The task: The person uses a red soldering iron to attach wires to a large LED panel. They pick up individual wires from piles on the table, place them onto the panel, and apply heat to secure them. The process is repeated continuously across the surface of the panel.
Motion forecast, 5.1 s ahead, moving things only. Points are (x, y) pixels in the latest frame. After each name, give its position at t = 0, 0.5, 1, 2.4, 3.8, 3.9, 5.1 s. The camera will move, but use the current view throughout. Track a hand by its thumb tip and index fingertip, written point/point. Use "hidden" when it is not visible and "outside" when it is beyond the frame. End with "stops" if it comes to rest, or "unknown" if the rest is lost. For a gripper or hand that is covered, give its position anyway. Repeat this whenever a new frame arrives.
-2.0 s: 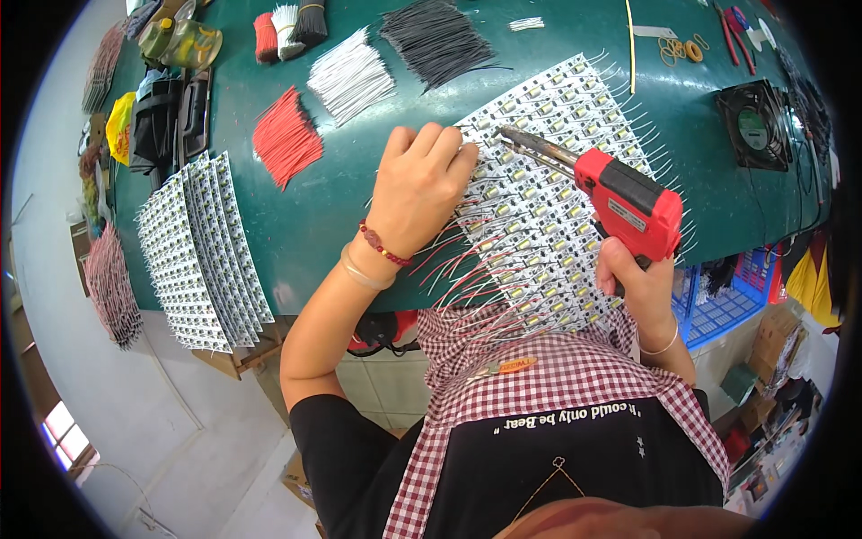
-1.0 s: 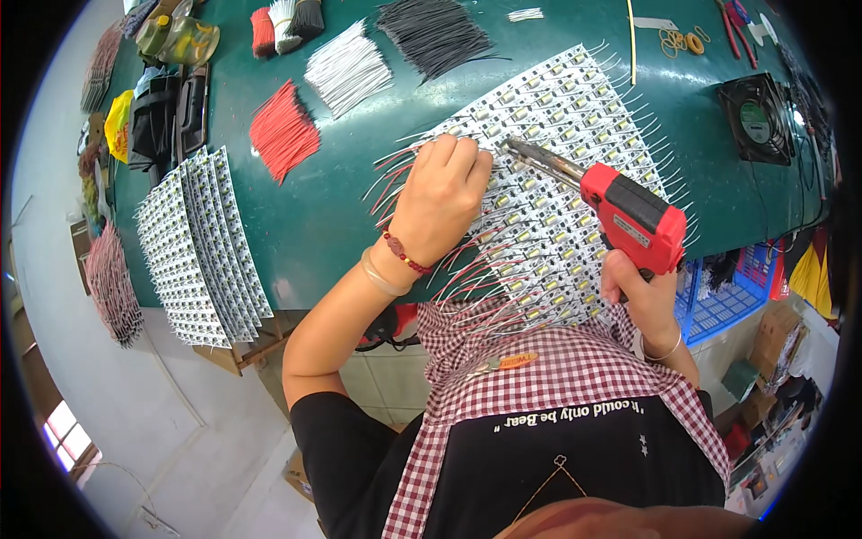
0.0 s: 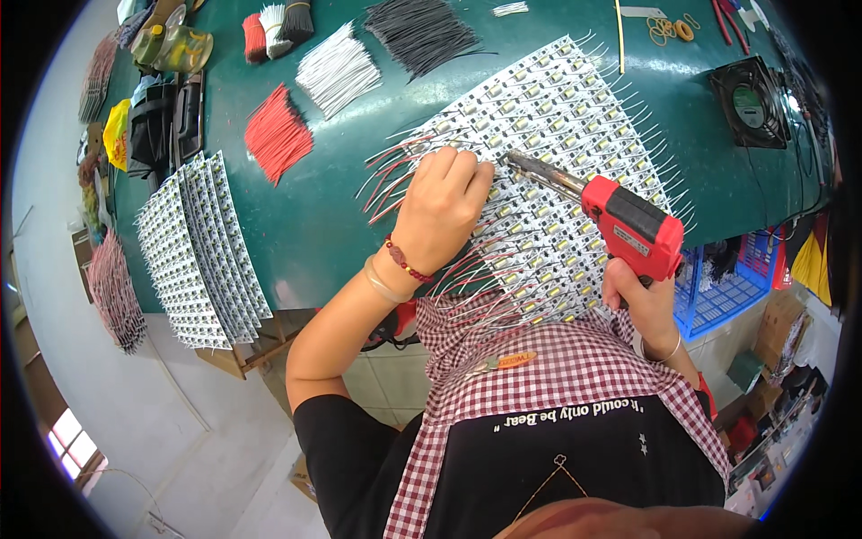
red soldering gun: (618, 218) (625, 219) (612, 222) (620, 242) (635, 243) (638, 246) (620, 255)
left hand: (471, 186)/(490, 167) (472, 187)/(489, 169) (472, 189)/(488, 168) (480, 198)/(494, 181) (478, 196)/(486, 179) (469, 192)/(479, 177) (488, 210)/(503, 192)
right hand: (610, 260)/(602, 245) (610, 265)/(606, 246) (599, 268)/(600, 247) (610, 278)/(602, 278) (618, 284)/(612, 284) (623, 286)/(615, 265) (608, 291)/(599, 272)

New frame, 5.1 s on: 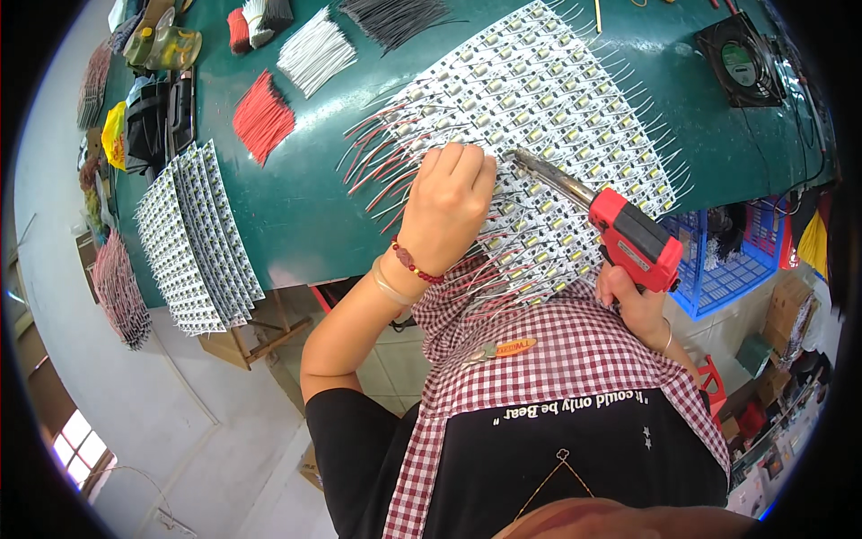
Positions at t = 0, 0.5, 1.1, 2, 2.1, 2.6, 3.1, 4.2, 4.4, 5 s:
red soldering gun: (622, 229) (619, 229) (620, 229) (621, 230) (621, 230) (637, 237) (625, 247) (619, 254) (626, 255) (618, 254)
left hand: (476, 182)/(491, 162) (474, 183)/(488, 165) (475, 186)/(485, 171) (476, 188)/(486, 172) (477, 186)/(487, 171) (439, 179)/(456, 167) (481, 192)/(496, 178) stops
right hand: (609, 268)/(601, 248) (608, 270)/(599, 244) (609, 266)/(606, 283) (606, 273)/(601, 246) (605, 274)/(601, 253) (619, 278)/(611, 245) (606, 289)/(602, 281) (597, 298)/(594, 282) (601, 298)/(597, 285) (597, 292)/(595, 281)

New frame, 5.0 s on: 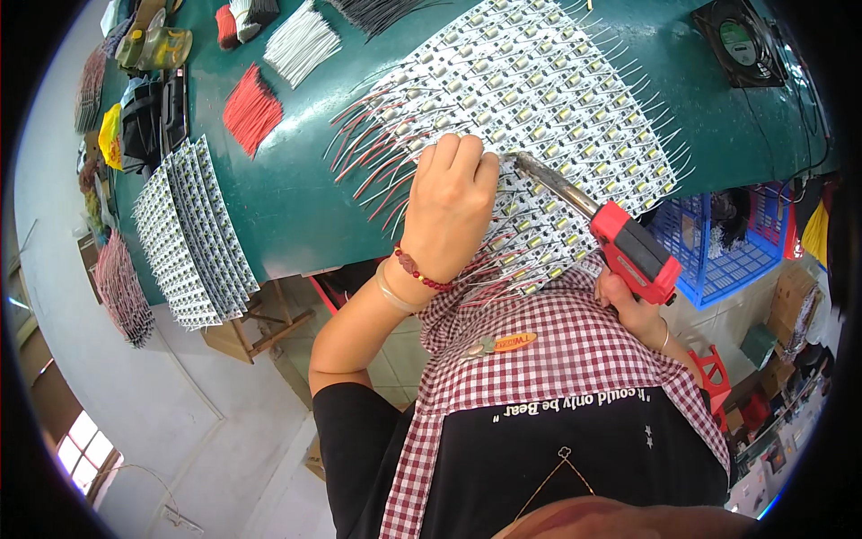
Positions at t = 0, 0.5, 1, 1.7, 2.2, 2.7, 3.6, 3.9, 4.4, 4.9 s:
red soldering gun: (622, 243) (624, 239) (615, 235) (624, 234) (637, 235) (630, 189) (610, 210) (623, 207) (611, 206) (620, 197)
left hand: (477, 177)/(490, 163) (474, 174)/(484, 168) (467, 168)/(483, 163) (467, 166)/(485, 159) (407, 175)/(420, 163) (547, 250)/(547, 245) (548, 254)/(545, 250) (556, 251)/(555, 246) (549, 251)/(552, 243) (559, 249)/(561, 245)
right hand: (600, 282)/(598, 271) (602, 283)/(598, 267) (593, 282)/(591, 264) (601, 281)/(597, 274) (616, 274)/(607, 240) (589, 254)/(590, 233) (563, 258)/(571, 241) (568, 256)/(573, 239) (567, 254)/(574, 233) (575, 252)/(583, 208)

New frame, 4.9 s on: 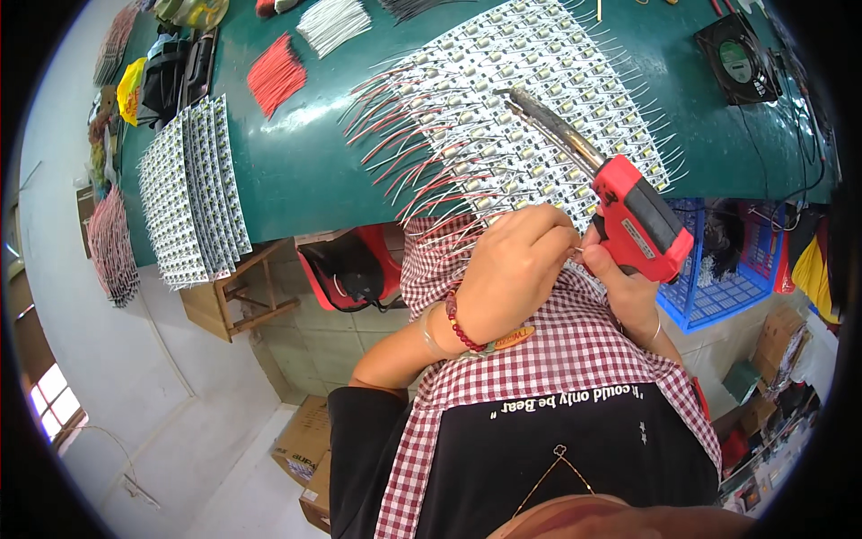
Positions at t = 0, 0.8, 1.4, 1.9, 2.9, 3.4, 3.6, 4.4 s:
red soldering gun: (629, 203) (637, 196) (625, 201) (634, 208) (637, 174) (619, 193) (648, 195) (628, 249)
small bunch of white wires: (578, 249) (583, 248) (577, 254) (574, 246) (557, 238) (561, 242) hidden hidden
left hand: (566, 246)/(570, 242) (575, 252)/(575, 253) (576, 255)/(575, 245) (564, 251)/(563, 243) (534, 240)/(540, 219) (539, 243)/(547, 234) (496, 192)/(502, 185) (493, 180)/(509, 166)
right hand: (582, 252)/(592, 211) (585, 251)/(593, 234) (580, 257)/(586, 234) (583, 252)/(592, 217) (587, 230)/(590, 215) (574, 241)/(572, 236) (605, 240)/(611, 198) (607, 278)/(606, 274)

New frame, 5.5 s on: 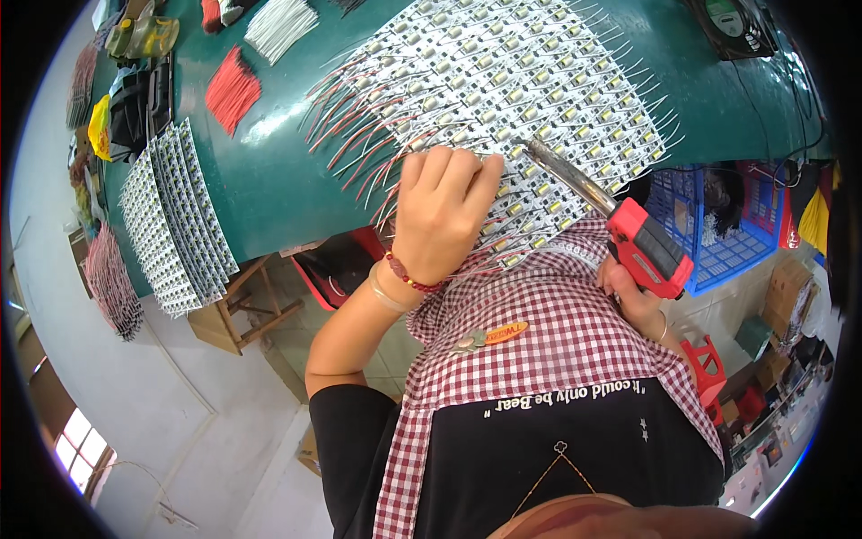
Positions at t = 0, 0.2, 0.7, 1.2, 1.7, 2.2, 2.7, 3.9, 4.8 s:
red soldering gun: (638, 237) (629, 242) (626, 247) (639, 250) (632, 258) (636, 259) (626, 257) (633, 267) (624, 268)
left hand: (475, 181)/(494, 161) (476, 183)/(496, 164) (479, 186)/(497, 166) (474, 184)/(492, 167) (491, 201)/(507, 180) (491, 201)/(508, 178) (494, 201)/(507, 180) (497, 205)/(512, 191) (499, 205)/(512, 191)
right hand: (606, 273)/(602, 269) (599, 281)/(598, 270) (597, 279)/(599, 273) (604, 284)/(602, 282) (599, 291)/(603, 282) (600, 293)/(603, 285) (597, 290)/(602, 281) (602, 299)/(605, 288) (598, 300)/(603, 283)

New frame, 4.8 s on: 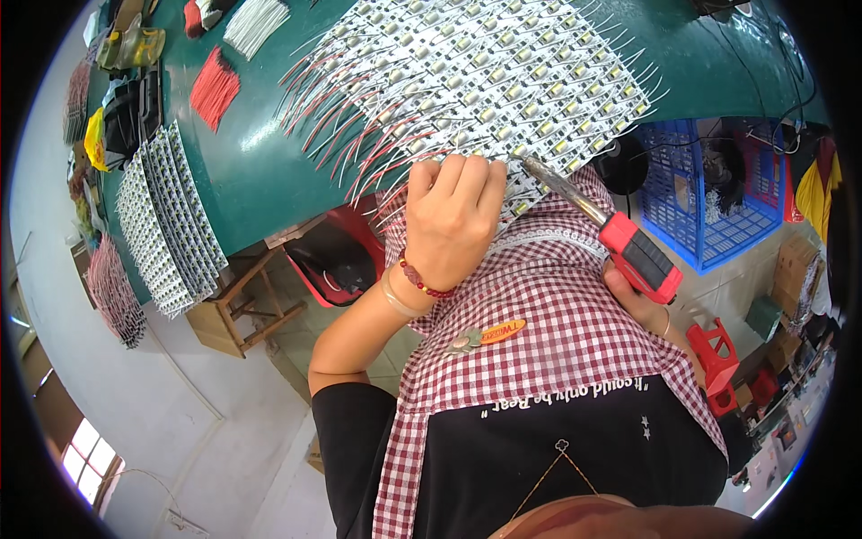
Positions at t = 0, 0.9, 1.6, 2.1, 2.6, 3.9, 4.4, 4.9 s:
red soldering gun: (628, 247) (650, 255) (635, 263) (634, 263) (632, 264) (636, 274) (637, 276) (699, 212)
left hand: (485, 182)/(498, 165) (446, 197)/(462, 183) (494, 201)/(510, 183) (496, 201)/(512, 179) (494, 201)/(511, 183) (503, 209)/(519, 194) (504, 208)/(519, 195) (465, 221)/(482, 204)
right hand: (602, 282)/(606, 263) (613, 285)/(615, 280) (606, 292)/(612, 283) (605, 292)/(611, 283) (603, 292)/(610, 283) (608, 299)/(615, 291) (609, 301)/(617, 293) (678, 248)/(659, 209)

